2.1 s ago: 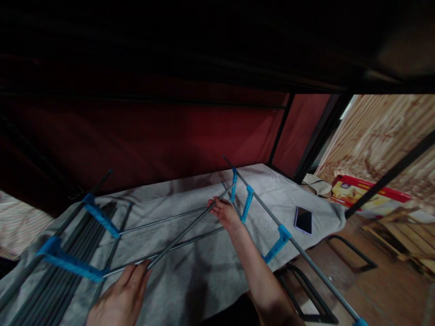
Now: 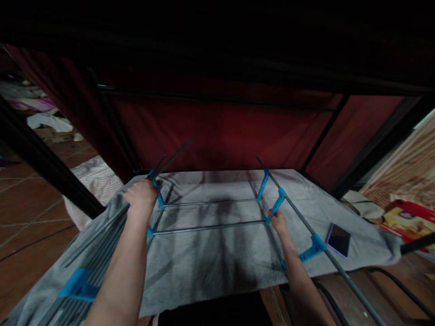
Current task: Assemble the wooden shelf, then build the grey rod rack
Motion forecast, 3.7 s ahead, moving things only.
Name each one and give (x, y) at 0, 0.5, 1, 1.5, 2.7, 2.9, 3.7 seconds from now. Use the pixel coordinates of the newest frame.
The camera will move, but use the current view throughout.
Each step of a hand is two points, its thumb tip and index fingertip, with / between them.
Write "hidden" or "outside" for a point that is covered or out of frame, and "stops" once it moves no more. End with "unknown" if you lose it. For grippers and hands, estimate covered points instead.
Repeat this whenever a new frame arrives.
grey rod rack frame with blue connectors: (211, 227) (210, 238) (210, 253) (229, 243) (229, 243) (229, 243) hidden
grey metal rod: hidden (129, 206) (155, 209) (180, 212) (201, 205) (204, 202) (202, 187)
right hand: (270, 213)/(269, 212) (273, 220)/(272, 219) (279, 235)/(276, 232) (268, 251)/(266, 247) (255, 189)/(255, 192) (255, 191)/(256, 193) unknown

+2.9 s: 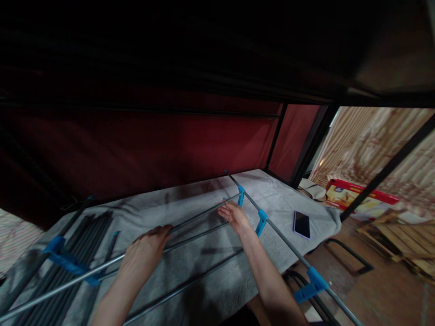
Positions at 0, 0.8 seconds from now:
grey metal rod: (167, 230) (162, 213)
left hand: (166, 235)/(171, 229) (177, 213)/(180, 209)

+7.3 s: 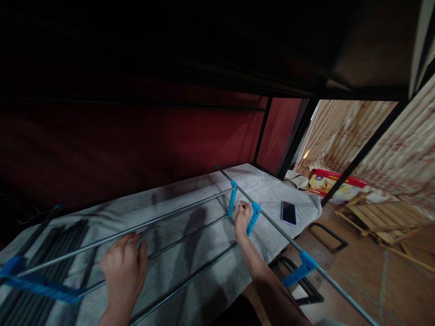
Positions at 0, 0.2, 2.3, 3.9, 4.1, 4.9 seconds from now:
grey rod rack frame with blue connectors: (197, 273) (201, 271) hidden (175, 295) (184, 289) (180, 285)
grey metal rod: (146, 224) (155, 220) hidden (161, 221) (164, 220) (156, 220)
left hand: (144, 248)/(140, 236) (174, 222)/(171, 216) unknown
right hand: (240, 206)/(238, 203) (245, 191)/(239, 190) (205, 216)/(205, 208) (225, 223)/(224, 216) (233, 221)/(236, 211) (230, 213)/(229, 209)

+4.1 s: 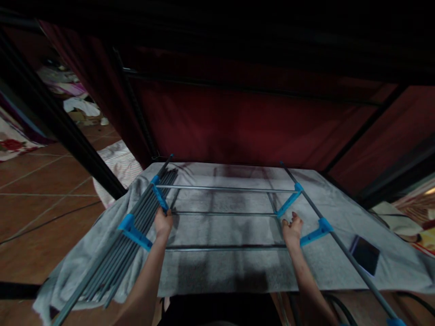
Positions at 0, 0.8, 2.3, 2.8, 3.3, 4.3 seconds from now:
grey metal rod: (226, 189) (223, 186) (226, 182) (231, 184) (236, 186) (236, 186)
right hand: (284, 220)/(290, 213) (283, 211)/(282, 207) (280, 212)/(281, 205) (272, 229)/(273, 215) (257, 259)/(252, 249) (255, 263)/(250, 252)

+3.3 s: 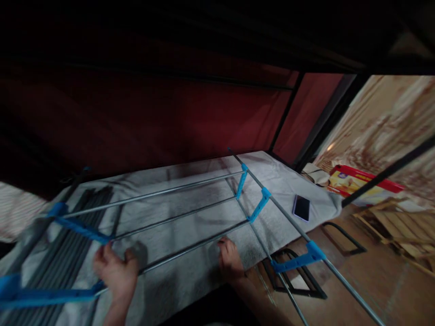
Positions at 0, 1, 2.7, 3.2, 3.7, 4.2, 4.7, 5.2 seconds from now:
grey metal rod: hidden hidden hidden (27, 187) (138, 174) (171, 232) (179, 246) (184, 246)
right hand: (223, 253)/(217, 246) (222, 257)/(217, 249) (220, 257)/(216, 251) (222, 256)/(215, 249) (222, 255)/(215, 248) (224, 257)/(215, 247) (231, 240)/(229, 233) (245, 221)/(242, 217)

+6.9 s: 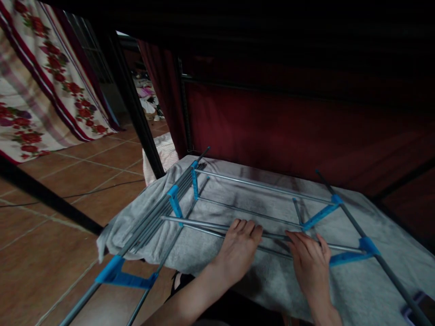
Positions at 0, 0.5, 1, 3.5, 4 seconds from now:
grey metal rod: (251, 233) (253, 230) (253, 229) (243, 215) (244, 214)
left hand: (259, 241)/(264, 233) (194, 224)/(196, 223) (175, 214)/(175, 208) unknown
right hand: (291, 246)/(286, 235) (291, 243)/(287, 233) (291, 243)/(287, 233) (275, 216)/(270, 210) (275, 216)/(270, 211)

